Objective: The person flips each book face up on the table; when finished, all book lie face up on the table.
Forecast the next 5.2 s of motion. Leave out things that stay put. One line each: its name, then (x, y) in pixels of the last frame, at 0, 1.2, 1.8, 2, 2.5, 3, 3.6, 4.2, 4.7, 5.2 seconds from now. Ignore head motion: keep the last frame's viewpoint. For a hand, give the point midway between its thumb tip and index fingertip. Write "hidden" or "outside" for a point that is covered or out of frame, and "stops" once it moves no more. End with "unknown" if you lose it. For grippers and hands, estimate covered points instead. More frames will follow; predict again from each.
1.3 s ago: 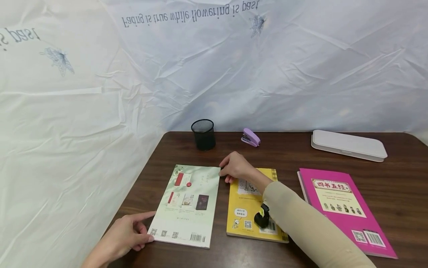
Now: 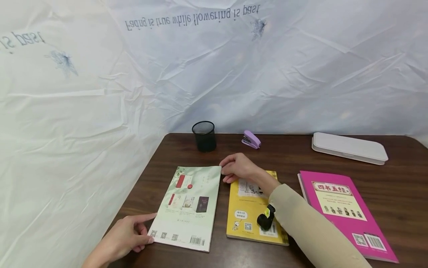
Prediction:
white and pale green magazine: (189, 205) (189, 204) (184, 197) (183, 196) (181, 192) (181, 186) (179, 176) (179, 174) (179, 173) (181, 171)
left hand: (154, 230) (153, 230) (156, 233) (157, 233) (156, 231) (151, 226) (146, 217) (137, 199) (139, 199) (141, 198)
right hand: (221, 170) (217, 165) (217, 161) (217, 160) (216, 158) (214, 152) (216, 142) (220, 139) (221, 136) (222, 134)

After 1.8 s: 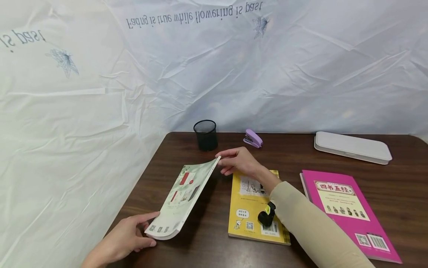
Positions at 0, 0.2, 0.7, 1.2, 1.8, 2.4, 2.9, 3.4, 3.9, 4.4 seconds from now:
white and pale green magazine: (185, 197) (185, 195) (183, 192) (183, 185) (181, 175) (181, 174) (181, 172) (183, 170) (190, 175) (199, 187)
left hand: (157, 232) (158, 232) (157, 230) (153, 225) (148, 216) (139, 198) (141, 198) (143, 197) (150, 202) (159, 214)
right hand: (219, 160) (219, 160) (218, 157) (216, 151) (217, 141) (222, 138) (222, 135) (224, 133) (226, 137) (228, 151)

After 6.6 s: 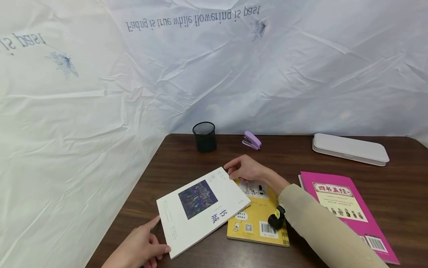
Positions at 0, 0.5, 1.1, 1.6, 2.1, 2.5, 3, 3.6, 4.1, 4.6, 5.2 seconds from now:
white and pale green magazine: (203, 208) (203, 208) (203, 208) (203, 209) (195, 209) (190, 208) (187, 205) (187, 203) (188, 203) (189, 199) (191, 194)
left hand: (163, 234) (154, 210) (158, 206) (159, 206) (152, 215) (147, 223) (146, 231) (150, 235) (152, 231) (158, 221) (162, 215)
right hand: (228, 174) (233, 173) (248, 201) (247, 204) (239, 195) (232, 187) (226, 177) (220, 180) (211, 228) (212, 221) (214, 209)

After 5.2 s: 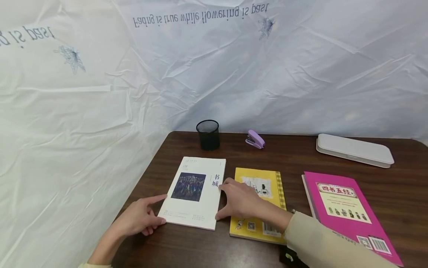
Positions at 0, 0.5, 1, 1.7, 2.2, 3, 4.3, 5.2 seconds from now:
white and pale green magazine: (194, 191) (195, 187) (196, 182) (196, 180) stops
left hand: (166, 211) (167, 207) (169, 201) (169, 198) (169, 198) (175, 194) (233, 217) (239, 228)
right hand: (217, 206) (218, 200) (219, 194) (218, 192) (218, 192) (224, 177) (281, 172) (281, 176)

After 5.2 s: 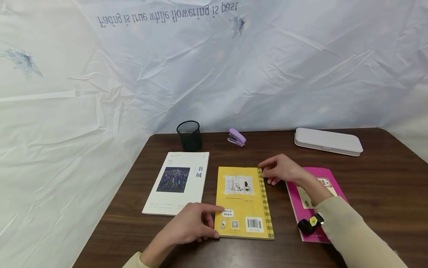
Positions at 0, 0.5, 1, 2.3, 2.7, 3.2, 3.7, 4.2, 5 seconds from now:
yellow paperback book: (242, 201) (241, 200) (241, 199) (241, 200) (242, 200) (239, 197) (237, 194) (239, 188) (240, 179)
left hand: (224, 227) (222, 224) (217, 218) (216, 220) (216, 220) (216, 221) (215, 217) (217, 212) (208, 191)
right hand: (262, 171) (263, 173) (264, 174) (269, 171) (269, 170) (269, 168) (268, 167) (272, 160) (275, 152)

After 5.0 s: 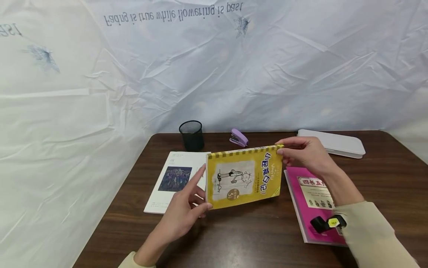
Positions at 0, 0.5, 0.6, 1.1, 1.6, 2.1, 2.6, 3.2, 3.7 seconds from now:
yellow paperback book: (244, 176) (241, 180) (242, 180) (243, 175) (241, 172) (238, 178) (236, 182) (237, 186) (236, 189)
left hand: (211, 189) (208, 190) (208, 190) (211, 185) (210, 181) (207, 185) (205, 188) (205, 192) (205, 194)
right hand: (279, 150) (277, 152) (277, 153) (275, 148) (272, 148) (267, 157) (265, 165) (264, 168) (263, 171)

